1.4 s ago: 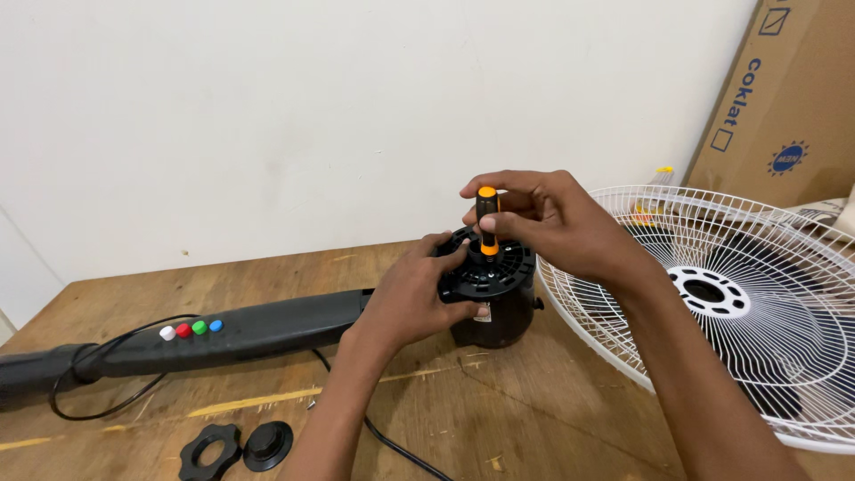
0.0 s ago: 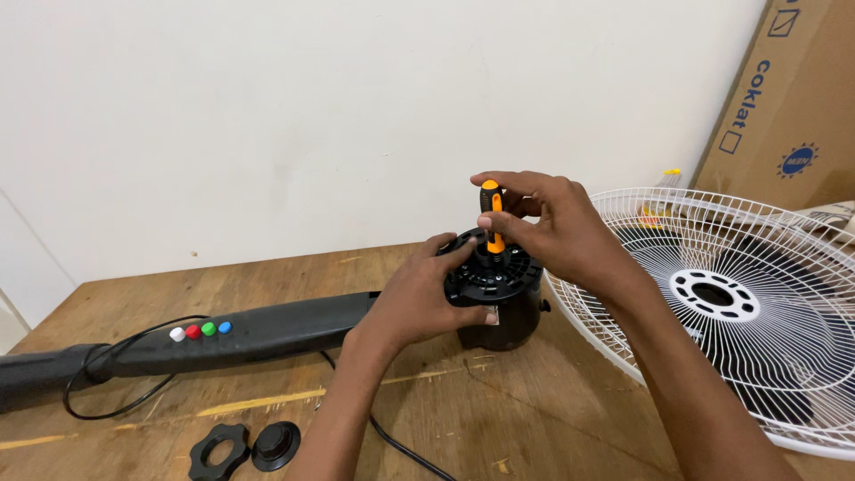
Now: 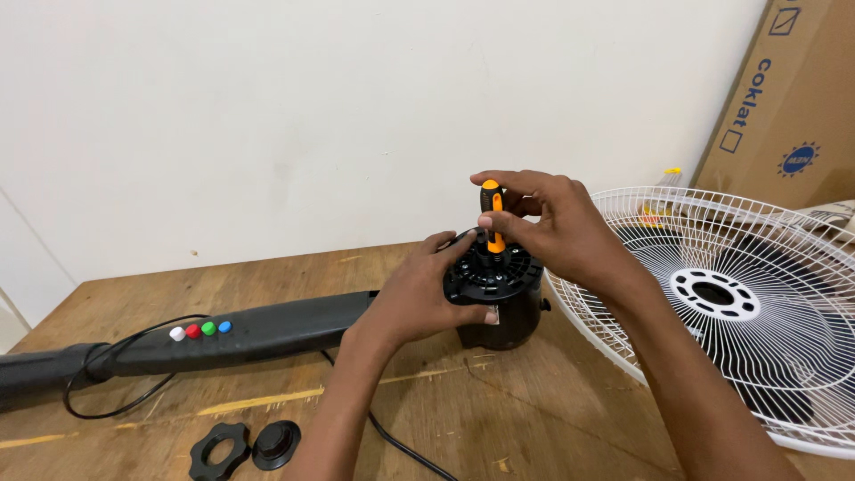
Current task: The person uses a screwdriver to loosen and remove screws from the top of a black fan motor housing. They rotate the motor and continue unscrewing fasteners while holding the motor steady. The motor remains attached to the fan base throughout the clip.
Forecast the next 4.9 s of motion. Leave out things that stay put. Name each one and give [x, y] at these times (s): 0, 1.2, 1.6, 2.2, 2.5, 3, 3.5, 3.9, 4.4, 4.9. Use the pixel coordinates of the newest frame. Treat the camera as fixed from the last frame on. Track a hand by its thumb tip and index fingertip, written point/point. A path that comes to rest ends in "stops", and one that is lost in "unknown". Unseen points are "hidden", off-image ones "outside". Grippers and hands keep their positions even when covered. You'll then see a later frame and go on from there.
orange and black screwdriver: [493, 219] [485, 221] [483, 223] [503, 219] [493, 218] [500, 217] [496, 218] [489, 224] [507, 211] [471, 223]
left hand: [490, 327]/[470, 234] [479, 318]/[465, 230] [478, 317]/[466, 233] [476, 321]/[466, 234] [476, 320]/[464, 234] [477, 320]/[464, 234] [476, 320]/[465, 236] [475, 321]/[465, 236] [475, 324]/[463, 234] [474, 333]/[460, 227]
right hand: [481, 222]/[472, 182] [468, 228]/[468, 189] [471, 230]/[462, 198] [500, 221]/[485, 187] [492, 219]/[476, 187] [478, 225]/[497, 196] [480, 225]/[496, 209] [479, 233]/[482, 227] [496, 211]/[500, 185] [462, 231]/[467, 198]

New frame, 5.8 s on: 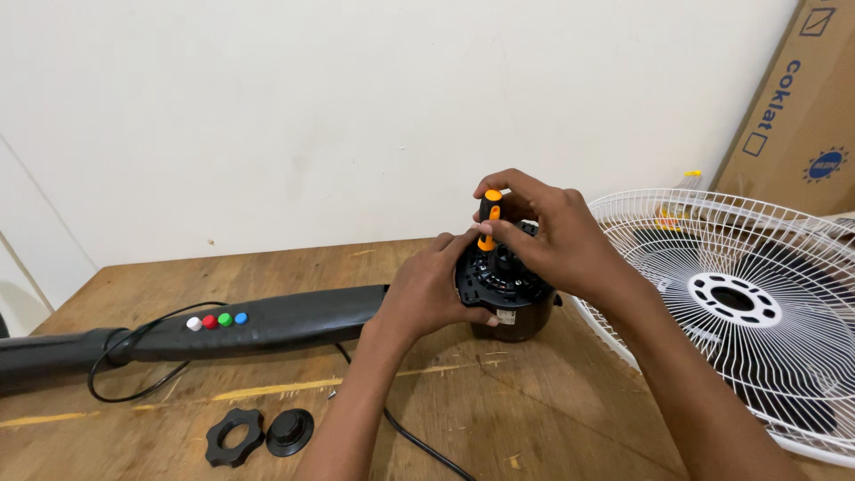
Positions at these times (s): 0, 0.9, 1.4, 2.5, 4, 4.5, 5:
orange and black screwdriver: [489, 223] [488, 223] [492, 217] [496, 214] [479, 218] stops
left hand: [489, 328]/[479, 230] [488, 330]/[475, 229] [487, 329]/[474, 229] [487, 330]/[473, 224] [504, 302]/[475, 217] [473, 237]/[482, 221] [486, 236]/[489, 232]
right hand: [476, 229]/[474, 199] [474, 225]/[460, 182] [472, 225]/[481, 181] [493, 219]/[481, 179] [467, 226]/[452, 180] [466, 228]/[448, 169] [468, 212]/[459, 181]

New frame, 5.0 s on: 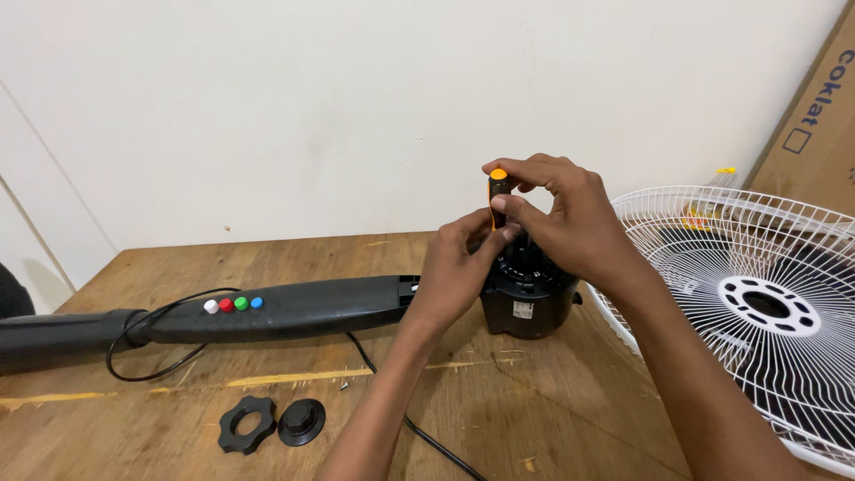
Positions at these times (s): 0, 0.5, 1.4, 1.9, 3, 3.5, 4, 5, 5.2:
right hand: [493, 203]/[485, 170] [491, 211]/[481, 167] [487, 207]/[473, 170] [495, 216]/[489, 190] [502, 211]/[487, 181] [492, 212]/[481, 178] [495, 211]/[492, 176] [495, 207]/[492, 182] [498, 204]/[488, 185]

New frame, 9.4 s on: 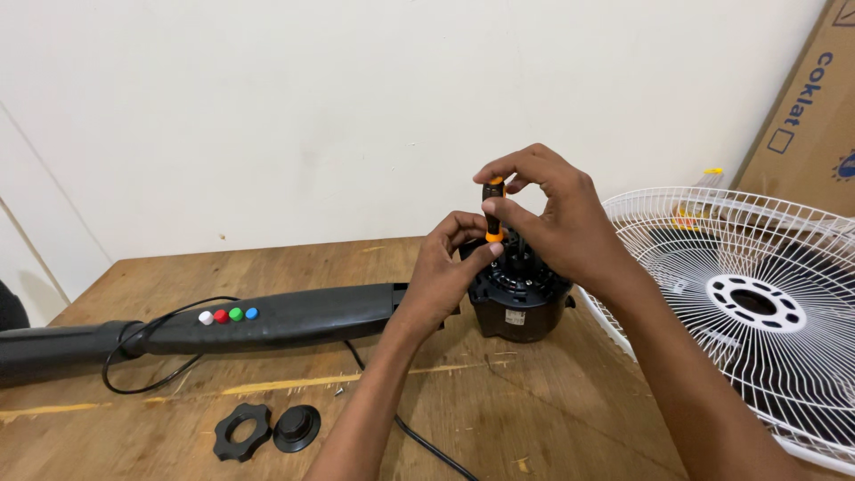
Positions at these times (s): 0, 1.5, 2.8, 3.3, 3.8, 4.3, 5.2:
orange and black screwdriver: [494, 212] [501, 205] [496, 210] [498, 209] [498, 208] [514, 182] hidden
left hand: [499, 246]/[494, 230] [498, 237]/[495, 227] [502, 240]/[501, 232] [498, 245]/[495, 233] [498, 241]/[492, 228] [478, 258]/[498, 228] [488, 266]/[489, 264]
right hand: [487, 209]/[482, 180] [487, 208]/[489, 177] [493, 204]/[485, 181] [488, 210]/[489, 183] [481, 219]/[495, 182] [509, 173]/[515, 147] [540, 265]/[528, 240]

